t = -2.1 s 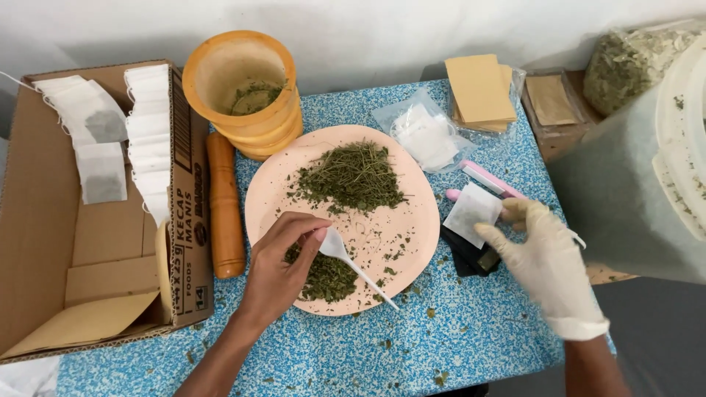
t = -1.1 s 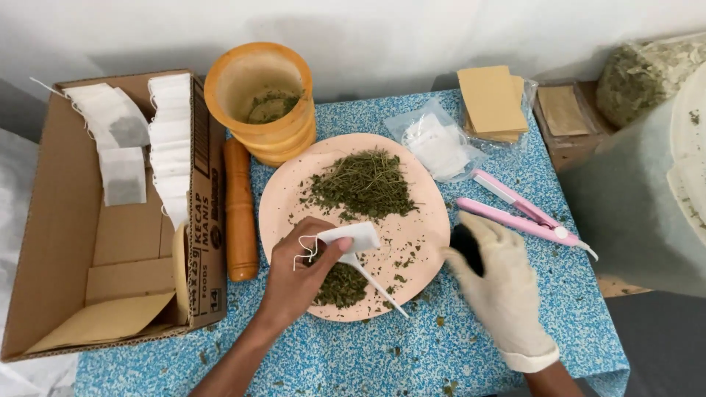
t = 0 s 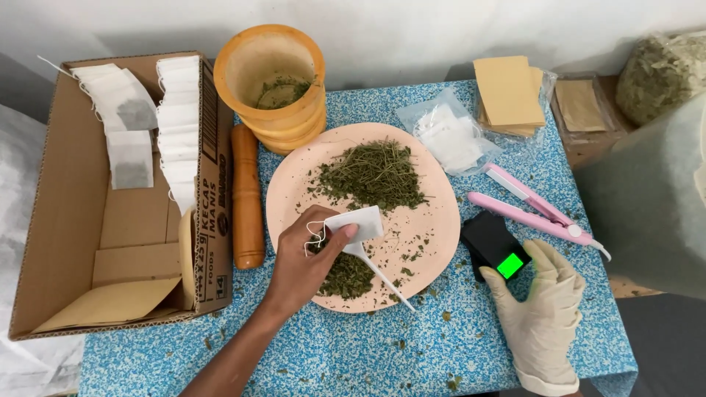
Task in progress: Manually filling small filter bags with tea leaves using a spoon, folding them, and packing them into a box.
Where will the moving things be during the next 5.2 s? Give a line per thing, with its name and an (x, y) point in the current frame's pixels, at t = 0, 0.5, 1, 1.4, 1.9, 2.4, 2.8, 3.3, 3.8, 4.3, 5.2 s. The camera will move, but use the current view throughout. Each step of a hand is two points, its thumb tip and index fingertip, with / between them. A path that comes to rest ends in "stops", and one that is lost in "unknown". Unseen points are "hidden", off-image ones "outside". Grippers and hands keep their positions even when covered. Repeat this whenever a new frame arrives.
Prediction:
filled white tea bag with string: (355, 225) (360, 235) (364, 238) (359, 240) (357, 242) (356, 242) (356, 247) (411, 225) (499, 226) (493, 227) (492, 217)
left hand: (350, 230)/(353, 223) (349, 233)/(359, 228) (341, 230)/(347, 231) (344, 230)/(345, 241) (349, 238)/(345, 239) (350, 236)/(346, 239) (351, 241)/(348, 242) (347, 235)/(359, 226) (347, 233)/(358, 221) (345, 231)/(354, 221) (352, 238)/(363, 227)
right hand: (486, 273)/(531, 242) (368, 252)/(373, 204) (377, 234)/(372, 226) (374, 236)/(379, 238) (369, 241)/(367, 231) (368, 240)/(365, 231) (370, 242)/(371, 241) (422, 206)/(420, 195) (511, 207)/(507, 210) (517, 219)/(542, 215) (513, 209)/(523, 183)

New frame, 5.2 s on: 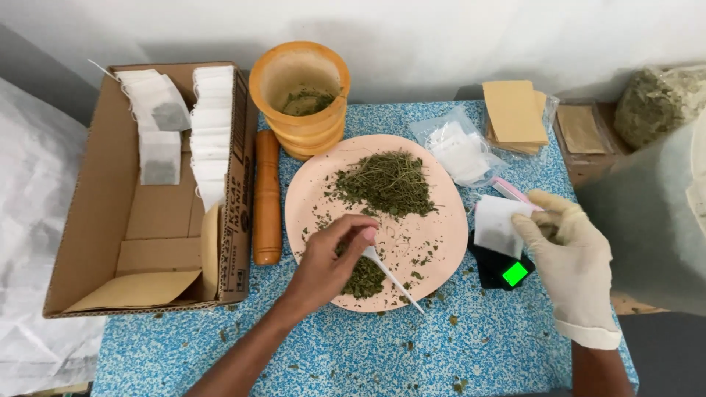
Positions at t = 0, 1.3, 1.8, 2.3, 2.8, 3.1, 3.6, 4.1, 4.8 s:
filled white tea bag with string: (501, 226) (152, 114) (187, 92) (187, 91) (166, 114) (168, 147) (170, 154) (162, 134) (158, 123)
filled white tea bag: (160, 158) (160, 158) (160, 158) (160, 158) (146, 146) hidden hidden hidden hidden
left hand: (371, 237)/(380, 229) (160, 151)/(153, 115) (170, 139)/(169, 127) (190, 141)/(199, 132) (154, 131)/(152, 117) (152, 131)/(150, 121) (133, 133)/(131, 135) (174, 161)/(166, 163) (175, 155)/(161, 151)
right hand: (521, 218)/(530, 195) (161, 99)/(163, 87) (204, 80)/(202, 76) (206, 78)/(203, 73) (186, 97)/(181, 93) (176, 131)/(179, 130) (183, 125)/(181, 127) (184, 112)/(180, 121) (197, 132)/(194, 131)

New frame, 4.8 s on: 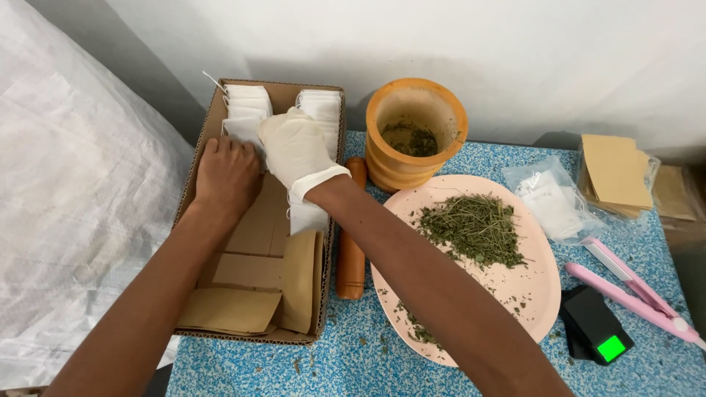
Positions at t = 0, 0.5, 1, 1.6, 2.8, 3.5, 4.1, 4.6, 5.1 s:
filled white tea bag with string: (244, 135) (242, 131) (241, 129) (244, 121) (270, 158) stops
white drawstring filter bag: hidden hidden hidden hidden hidden (561, 224) (603, 252) (511, 252) (489, 259)
left hand: (252, 166)/(240, 161) (248, 167)/(243, 164) (246, 171)/(242, 169) (244, 169)/(240, 166) (532, 202)/(551, 194) (524, 204)/(542, 201) (595, 231)/(591, 237) (503, 264)/(496, 259) (508, 278)/(505, 278)
right hand: (278, 146)/(277, 146) (281, 143)/(278, 146) (276, 150)/(274, 153) (279, 151)/(275, 164) (577, 242)/(571, 233) (568, 236)/(567, 233) (631, 253)/(628, 244) (558, 250)/(565, 244) (489, 290)/(492, 277)

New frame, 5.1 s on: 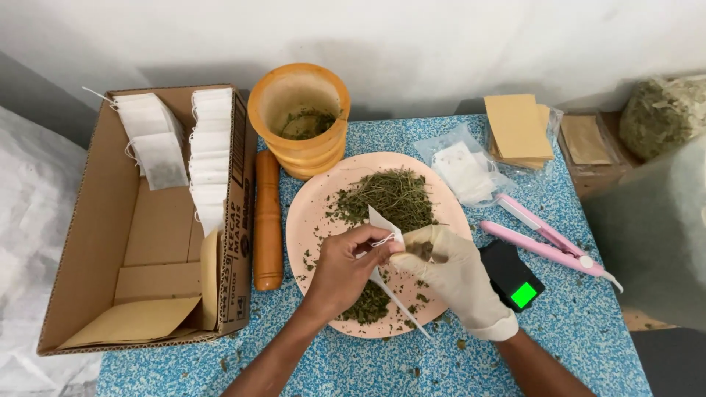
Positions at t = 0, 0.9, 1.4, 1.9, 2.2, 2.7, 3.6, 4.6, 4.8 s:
white drawstring filter bag: (385, 227) (366, 231) (383, 237) (393, 234) (396, 234) (397, 238) (396, 242) stops
left hand: (399, 242)/(399, 243) (389, 241)/(391, 248) (396, 243)/(389, 227) (393, 237)/(391, 234) (397, 238)/(396, 232) (399, 242)/(394, 246) (396, 246)/(386, 259) (395, 247)/(391, 254) (391, 248)/(390, 250)
right hand: (390, 258)/(394, 245) (412, 243)/(405, 244) (397, 247)/(396, 239) (408, 250)/(404, 243) (402, 253)/(405, 243) (405, 253)/(410, 242) (410, 254)/(411, 242) (405, 263)/(405, 245) (395, 271)/(394, 251)

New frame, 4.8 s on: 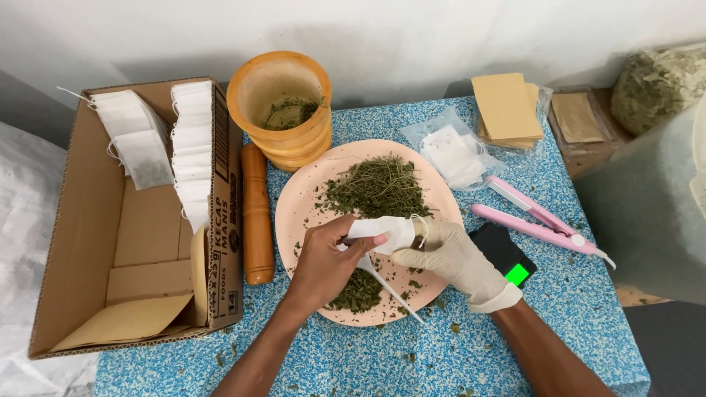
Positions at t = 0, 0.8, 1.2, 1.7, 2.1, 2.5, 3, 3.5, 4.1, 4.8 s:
white drawstring filter bag: (383, 233) (385, 234) (386, 233) (389, 233) (381, 233) (383, 240) (385, 232) (376, 234) (375, 239) (386, 249)
left hand: (379, 235)/(378, 237) (384, 237)/(381, 243) (387, 236)/(386, 231) (391, 240)/(386, 253) (384, 235)/(376, 252) (370, 225)/(368, 227) (381, 238)/(366, 216) (392, 245)/(391, 223) (384, 235)/(378, 234) (389, 246)/(390, 244)
right hand: (386, 258)/(384, 238) (379, 267)/(380, 243) (387, 259)/(392, 245) (388, 257)/(411, 232) (400, 242)/(399, 228) (400, 238)/(403, 231) (402, 236)/(405, 228) (400, 238)/(399, 230) (400, 248)/(387, 230) (401, 248)/(396, 236)

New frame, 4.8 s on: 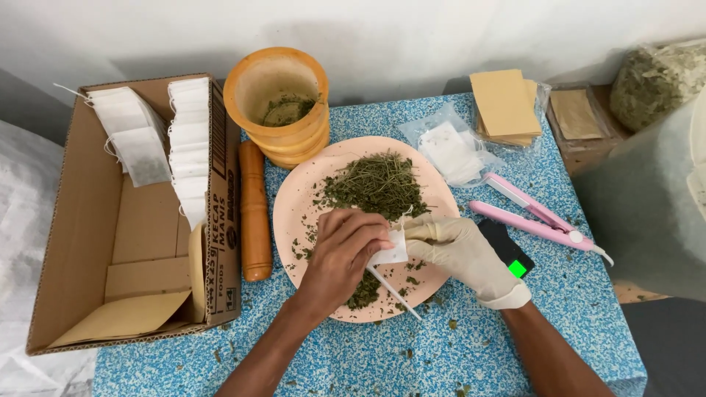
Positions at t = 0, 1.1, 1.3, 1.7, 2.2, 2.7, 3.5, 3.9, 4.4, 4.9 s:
white drawstring filter bag: (386, 245) (403, 237) (399, 244) (387, 239) (336, 225) (327, 229) (334, 237) (336, 242) (338, 243) (349, 250)
white plastic spoon: (384, 282) (384, 282) (384, 282) (384, 282) (376, 273) (397, 246) (415, 220) (393, 239) (406, 229) (410, 220)
left hand: (389, 242)/(390, 240) (412, 257)/(409, 231) (411, 261)/(407, 225) (393, 251)/(392, 217) (352, 235)/(339, 194) (350, 250)/(328, 201) (357, 257)/(336, 210) (363, 264)/(339, 216) (365, 271)/(339, 223) (376, 276)/(349, 226)
right hand: (401, 244)/(396, 232) (393, 238)/(392, 231) (391, 244)/(391, 234) (387, 236)/(385, 226) (383, 293)/(384, 279) (412, 255)/(394, 251) (420, 211)/(421, 209) (397, 232)/(394, 225) (416, 217)/(414, 215) (424, 205)/(421, 203)

